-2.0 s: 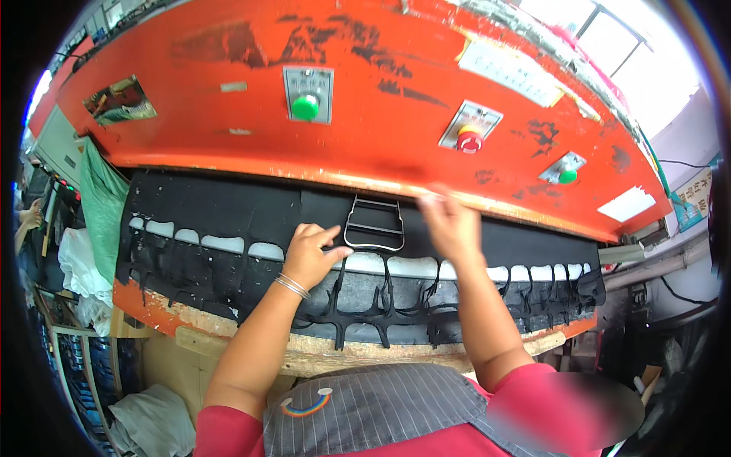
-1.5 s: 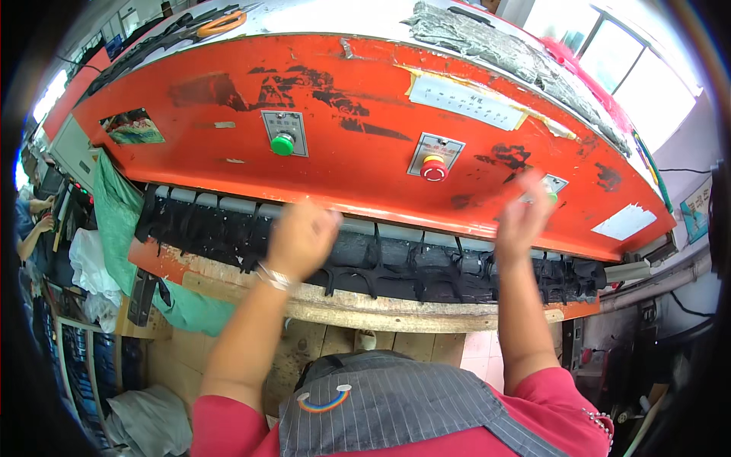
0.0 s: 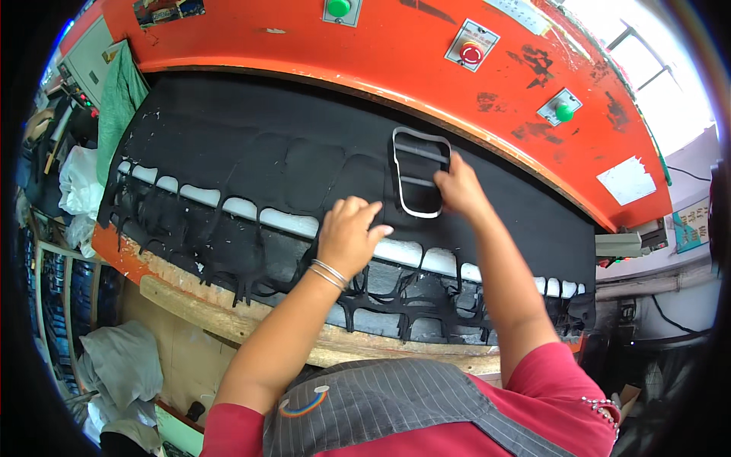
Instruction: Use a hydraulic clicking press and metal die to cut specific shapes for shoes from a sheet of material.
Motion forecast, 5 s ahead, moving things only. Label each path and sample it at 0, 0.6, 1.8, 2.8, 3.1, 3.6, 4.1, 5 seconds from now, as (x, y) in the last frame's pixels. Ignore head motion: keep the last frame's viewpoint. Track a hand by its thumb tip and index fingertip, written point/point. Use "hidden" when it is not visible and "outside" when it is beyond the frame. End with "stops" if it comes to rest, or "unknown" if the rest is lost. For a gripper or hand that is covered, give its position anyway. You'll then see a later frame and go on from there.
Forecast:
metal cutting die: (420, 173) (417, 190) (453, 168) (480, 212) (481, 209) (491, 208) (487, 208) (481, 208)
sliding press table with wooden edge: (337, 234) (337, 234) (388, 224) (389, 245) stops
left hand: (389, 233)/(379, 207) (397, 237)/(387, 209) (439, 308)/(416, 306) (455, 251)/(448, 227) (454, 250)/(448, 229) (429, 208)/(419, 187) (445, 255)/(428, 258) (475, 237)/(464, 227)
right hand: (437, 175)/(441, 165) (433, 191)/(444, 183) (456, 330)/(460, 306) (491, 220)/(495, 193) (470, 261)/(482, 213) (503, 240)/(527, 186) (481, 306)/(492, 272) (465, 202)/(451, 182)

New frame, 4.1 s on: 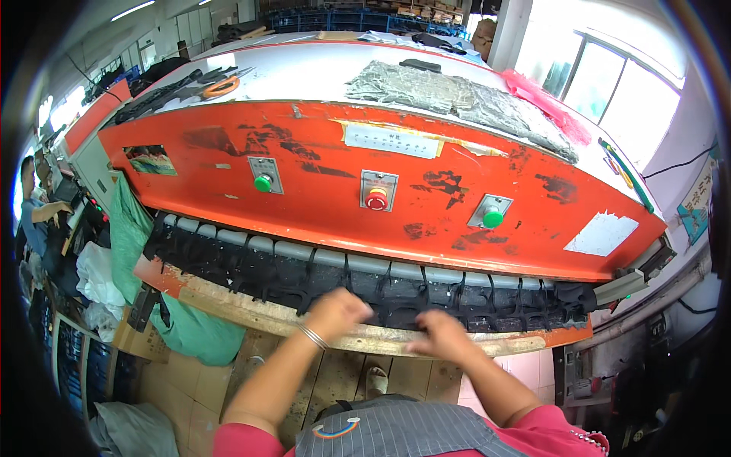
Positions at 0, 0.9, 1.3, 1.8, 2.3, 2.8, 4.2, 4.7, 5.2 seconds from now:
metal cutting die: (403, 273) (405, 273) (406, 271) (439, 263) (447, 276) (452, 247) (446, 283) (451, 264) (478, 284)
left hand: (367, 309)/(359, 313) (401, 295)/(391, 289) (404, 295)/(395, 293) (417, 298)/(418, 283) (424, 306)/(426, 289) (275, 165)/(278, 168) (451, 308)/(445, 307) (458, 308)/(434, 279) (458, 319)/(456, 306)
right hand: (408, 347)/(420, 320) (398, 268)/(383, 255) (398, 271)/(384, 257) (452, 259)/(460, 249) (445, 316)/(458, 280) (472, 226)/(495, 204) (444, 282)/(422, 273) (464, 249)/(465, 244) (486, 313)/(492, 280)

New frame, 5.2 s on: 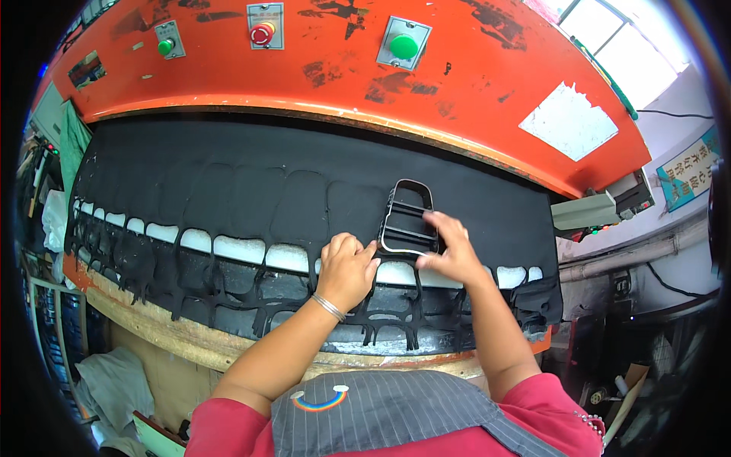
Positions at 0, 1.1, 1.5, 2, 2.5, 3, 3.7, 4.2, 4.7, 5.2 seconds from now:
metal cutting die: (410, 218) hidden hidden (414, 227) (417, 273) (449, 262) (506, 245) (506, 245) (506, 245) (482, 231)
sliding press table with wooden edge: (274, 249) (274, 249) (264, 232) (294, 291) (294, 291) (294, 291) (294, 291) (294, 291) (295, 228) (293, 224)
left hand: (377, 264)/(375, 245) (94, 76)/(73, 95) (373, 327)/(361, 311) (394, 325)/(373, 323) (408, 293)/(399, 262) (421, 307)/(425, 286) (245, 171)/(201, 151) (196, 171)/(189, 159) (418, 308)/(401, 308) (453, 260)/(448, 255)
right hand: (416, 260)/(429, 215) (397, 117)/(435, 114) (410, 334)/(420, 305) (415, 329)/(422, 314) (392, 249)/(388, 242) (452, 285)/(476, 244) (460, 296)/(498, 232) (403, 255)/(423, 238) (436, 329)/(445, 309) (442, 218)/(420, 213)

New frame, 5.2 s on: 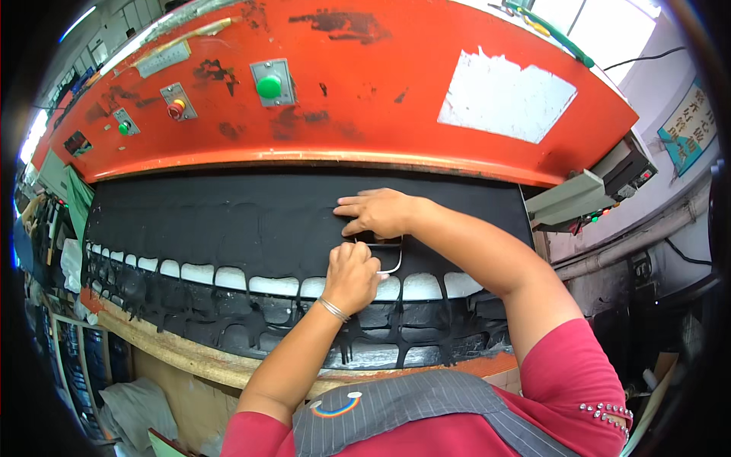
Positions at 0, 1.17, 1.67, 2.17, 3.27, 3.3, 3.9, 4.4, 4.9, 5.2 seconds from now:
metal cutting die: (380, 242) (427, 235) (433, 218) hidden (426, 233) (420, 238) (446, 217) (462, 234) (469, 211) (469, 211)
left hand: (383, 276)/(374, 270) (401, 281)/(400, 260) (279, 227)/(255, 195) (113, 171)/(107, 159) (415, 269)/(409, 264) (419, 269)/(414, 263) (430, 279)/(422, 248) (427, 279)/(421, 252) (215, 186)/(198, 172) (113, 165)/(106, 162)
right hand: (372, 234)/(347, 232) (429, 275)/(441, 248) (481, 273)/(500, 258) (254, 136)/(274, 122) (415, 229)/(402, 218) (415, 227)/(401, 217) (471, 214)/(471, 199) (463, 280)/(476, 237) (430, 239)/(447, 190) (243, 128)/(258, 108)

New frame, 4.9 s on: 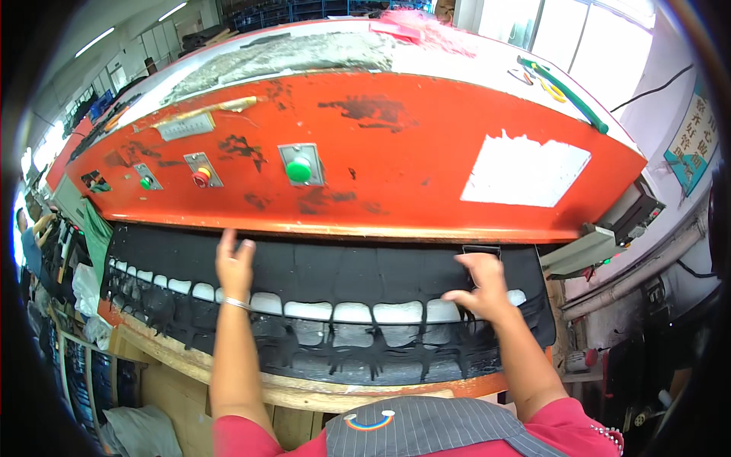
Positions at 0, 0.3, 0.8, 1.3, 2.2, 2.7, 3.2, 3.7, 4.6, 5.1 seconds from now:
metal cutting die: (482, 257) (482, 257) (482, 257) (482, 257) (482, 319) (483, 313) (486, 320) (505, 289) (513, 306) hidden
sliding press table with wooden edge: (268, 306) (268, 306) (270, 312) (292, 341) stops
left hand: (247, 242)/(232, 227) (147, 204)/(139, 198) (372, 385)/(369, 379) (415, 400)/(391, 400) (475, 348)/(473, 345) (480, 350)/(477, 349) (484, 348)/(480, 345) (489, 355)/(481, 331) (488, 356)/(489, 330) (153, 248)/(130, 249)
right hand: (444, 302)/(460, 258) (278, 203)/(292, 186) (395, 407)/(396, 381) (439, 378)/(434, 367) (458, 314)/(448, 308) (475, 338)/(476, 323) (470, 314)/(454, 307) (517, 288)/(521, 285) (514, 342)/(521, 313) (321, 364)/(333, 330)

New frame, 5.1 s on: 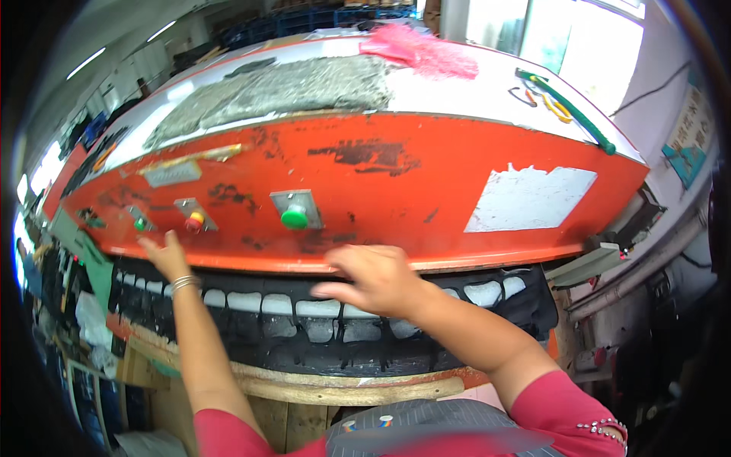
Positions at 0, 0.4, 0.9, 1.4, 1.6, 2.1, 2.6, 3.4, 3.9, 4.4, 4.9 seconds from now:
metal cutting die: hidden hidden hidden (494, 255) (493, 260) (496, 264) (500, 267) (513, 270) (423, 353) stops
sliding press table with wooden edge: (274, 322) (274, 322) (293, 305) (312, 303) stops
cut black fabric piece: hidden hidden hidden (500, 257) (500, 257) (500, 257) (500, 257) (500, 257) (500, 257) (496, 264) (492, 285)
left hand: (165, 231)/(142, 232) (208, 289)/(211, 284) (358, 351)/(349, 356) (447, 323)/(441, 321) (479, 294)/(478, 279) (473, 302)/(473, 282) (500, 291)/(495, 291) (475, 310)/(474, 295) (390, 349)/(388, 341) (336, 384)/(336, 379) (436, 339)/(424, 296)
right hand: (320, 294)/(330, 262) (344, 326)/(356, 310) (387, 376)/(387, 356) (478, 289)/(488, 259) (481, 297)/(487, 269) (495, 300)/(495, 277) (508, 301)/(500, 279) (519, 305)/(517, 286) (469, 272)/(474, 248) (487, 270)/(492, 245) (486, 304)/(484, 283)

